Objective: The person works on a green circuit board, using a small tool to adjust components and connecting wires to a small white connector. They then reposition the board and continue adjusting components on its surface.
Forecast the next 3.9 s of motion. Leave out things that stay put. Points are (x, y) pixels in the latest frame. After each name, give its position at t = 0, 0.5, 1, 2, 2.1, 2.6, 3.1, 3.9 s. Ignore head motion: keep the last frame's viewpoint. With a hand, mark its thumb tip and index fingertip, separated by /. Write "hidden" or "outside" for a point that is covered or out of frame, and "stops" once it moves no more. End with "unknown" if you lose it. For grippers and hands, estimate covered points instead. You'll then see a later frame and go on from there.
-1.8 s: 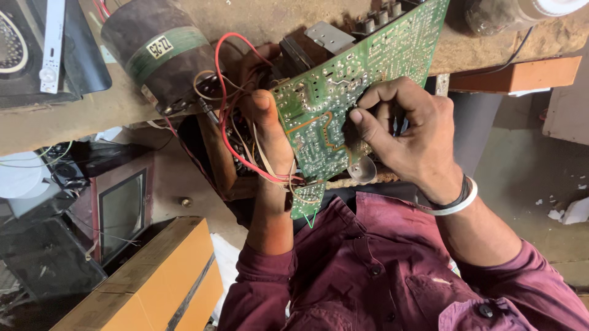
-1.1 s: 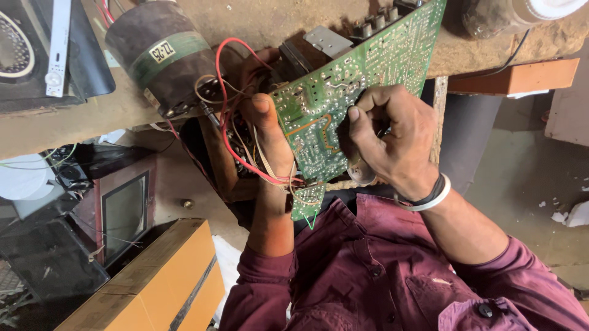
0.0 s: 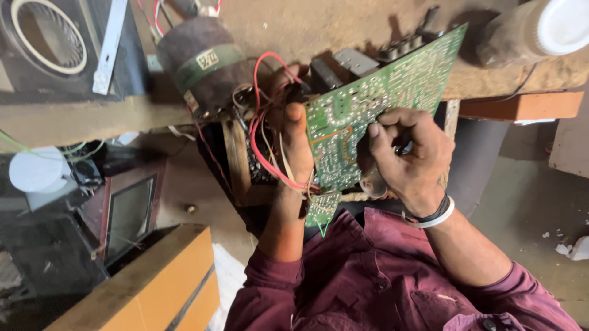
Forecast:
large green circuit board: (377, 109) (376, 112) (367, 112) (373, 114) (373, 119) (372, 114) (371, 114) (367, 116)
small metal clipper tool: hidden hidden (400, 160) (426, 149) (422, 148) (415, 142) (386, 168) (411, 164)
left hand: (295, 112)/(294, 71) (295, 115)/(307, 79) (275, 111)/(321, 105) (285, 116)/(302, 80) (289, 113)/(300, 79) (289, 114)/(299, 76) (287, 117)/(296, 77) (280, 116)/(292, 83)
right hand: (377, 125)/(391, 120) (375, 123)/(388, 127) (409, 134)/(430, 128) (410, 150)/(412, 114) (408, 153)/(419, 122) (420, 147)/(423, 127) (388, 170)/(390, 164) (411, 166)/(411, 161)

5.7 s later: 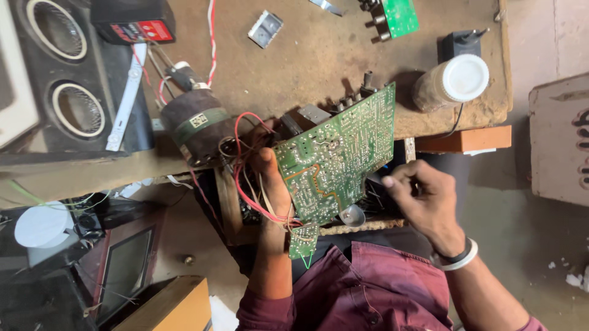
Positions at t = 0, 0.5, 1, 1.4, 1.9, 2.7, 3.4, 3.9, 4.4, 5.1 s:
large green circuit board: (337, 153) (336, 164) (354, 157) (370, 172) (365, 173) (348, 132) (352, 149) stops
small metal clipper tool: (379, 181) (384, 187) (390, 193) (394, 198) (378, 199) (401, 197) (383, 196) (389, 191) (384, 194) hidden
thin red wire: (238, 172) (254, 175) (267, 161) (274, 173) (271, 179) (261, 187) (284, 217) (297, 206) (299, 210) (310, 203)
small green circuit board with white socket: (304, 240) (313, 242) (323, 233) (331, 246) (331, 245) (359, 216) (363, 246) (375, 221) (382, 227) (425, 204)
left hand: (260, 155)/(283, 130) (279, 152)/(286, 131) (301, 140)/(303, 116) (311, 160)/(311, 126) (303, 157)/(308, 131) (256, 137)/(257, 110) (338, 177)/(306, 155) (308, 209)/(312, 187) (305, 218)/(313, 209) (319, 209)/(315, 194)

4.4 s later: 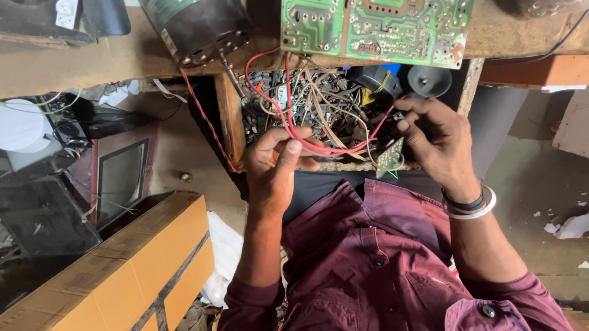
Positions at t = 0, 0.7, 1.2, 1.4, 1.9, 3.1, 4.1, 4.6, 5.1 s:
small metal clipper tool: (399, 118) hidden hidden hidden hidden (368, 185) (358, 204) (353, 213) (362, 218)
thin red wire: (289, 131) (303, 119) (299, 116) (300, 119) (310, 124) (344, 121) (348, 117) (336, 141) (339, 145)
small green circuit board with white socket: (389, 158) (458, 133) (468, 118) (448, 96) (460, 78) (371, 182) (315, 169) (319, 182) (325, 201)
left hand: (296, 141)/(306, 131) (313, 128)/(310, 106) (308, 126)/(310, 102) (309, 129)/(317, 105) (335, 128)/(346, 117) (353, 122)/(377, 129) (200, 114)/(262, 89) (335, 179)/(332, 171) (316, 134)/(332, 126)
right hand: (402, 123)/(400, 107) (419, 152)/(420, 139) (447, 151)/(435, 138) (478, 110)/(461, 115) (418, 110)/(418, 114) (382, 190)/(372, 171) (385, 174)/(378, 181) (355, 210)/(354, 212) (368, 206)/(369, 215)

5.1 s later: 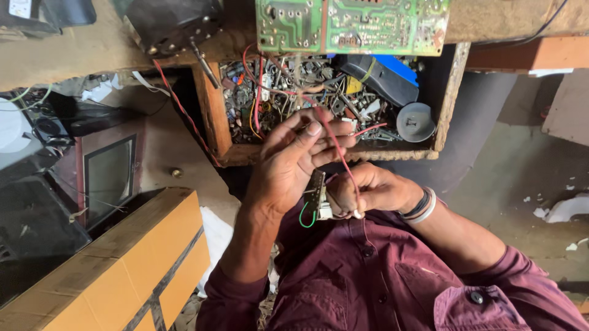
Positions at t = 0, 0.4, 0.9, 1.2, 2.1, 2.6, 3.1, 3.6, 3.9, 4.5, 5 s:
small metal clipper tool: (357, 213) (379, 181) (406, 141) (377, 128) (375, 115) (379, 110) (378, 118) (372, 129) (366, 142) (368, 131) (353, 136)
thin red wire: (333, 138) (342, 119) (339, 104) (345, 106) (350, 95) (345, 102) (342, 108) (335, 105) (331, 106) stops
small green circuit board with white socket: (317, 195) (333, 180) (308, 177) stops
left hand: (310, 127)/(326, 119) (337, 129)/(344, 111) (346, 109)/(349, 99) (355, 111)/(356, 103) (352, 97)/(353, 92) (331, 91)/(353, 100) (345, 104)/(350, 118) (346, 103)/(332, 124) (345, 105)/(325, 127) (343, 104)/(333, 131) (342, 104)/(336, 127)
right hand: (363, 200)/(364, 210) (378, 168)/(378, 173) (411, 132)/(410, 127) (378, 120)/(400, 112) (373, 117)/(377, 109) (362, 111)/(368, 103) (359, 122)/(364, 113) (356, 129)/(358, 122) (350, 143)/(349, 136) (353, 133)/(354, 127) (353, 132)/(346, 128)

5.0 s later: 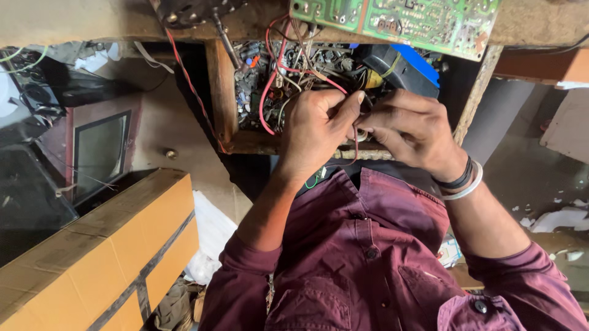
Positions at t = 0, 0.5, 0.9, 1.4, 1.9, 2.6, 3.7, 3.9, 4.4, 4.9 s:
small metal clipper tool: (370, 130) (381, 126) (383, 134) (383, 124) (369, 122) hidden hidden (409, 103) (410, 98) hidden
thin red wire: (346, 94) (346, 94) (347, 92) (345, 91) (341, 87) (341, 84) (343, 80) stops
left hand: (362, 95)/(353, 120) (362, 94)/(351, 120) (364, 91)/(351, 117) (361, 92)/(349, 118) (344, 91)/(356, 88) (346, 89)/(350, 92) (347, 84)/(352, 87) stops
right hand: (370, 126)/(363, 120) (370, 127)/(364, 121) (371, 128)/(364, 124) (369, 127)/(363, 122) (360, 129)/(355, 116) (356, 124)/(347, 118) (368, 144)/(365, 137) (408, 96)/(406, 91) (411, 97)/(415, 94) (363, 113)/(360, 103)

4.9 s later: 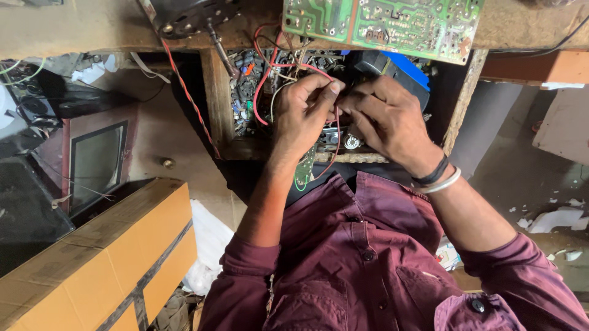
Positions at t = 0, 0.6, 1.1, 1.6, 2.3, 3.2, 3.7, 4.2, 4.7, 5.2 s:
thin red wire: (332, 81) (333, 78) (332, 79) (333, 78) (336, 84) (329, 79) (328, 80) (326, 75) (338, 85) (354, 84)
left hand: (338, 84)/(342, 88) (338, 84)/(339, 89) (338, 84)/(339, 91) (338, 83)/(339, 90) (347, 84)/(336, 95) (339, 78)/(334, 92) (338, 81)/(337, 93) (331, 77)/(342, 81) (337, 90)/(351, 87) (349, 81)/(371, 76)
right hand: (352, 114)/(348, 104) (351, 126)/(338, 119) (348, 137)/(332, 127) (348, 146)/(336, 138) (354, 128)/(347, 119) (363, 151)/(351, 144) (347, 138)/(337, 130) (346, 137)/(334, 129) (374, 135)/(375, 127) (368, 173)/(367, 173)

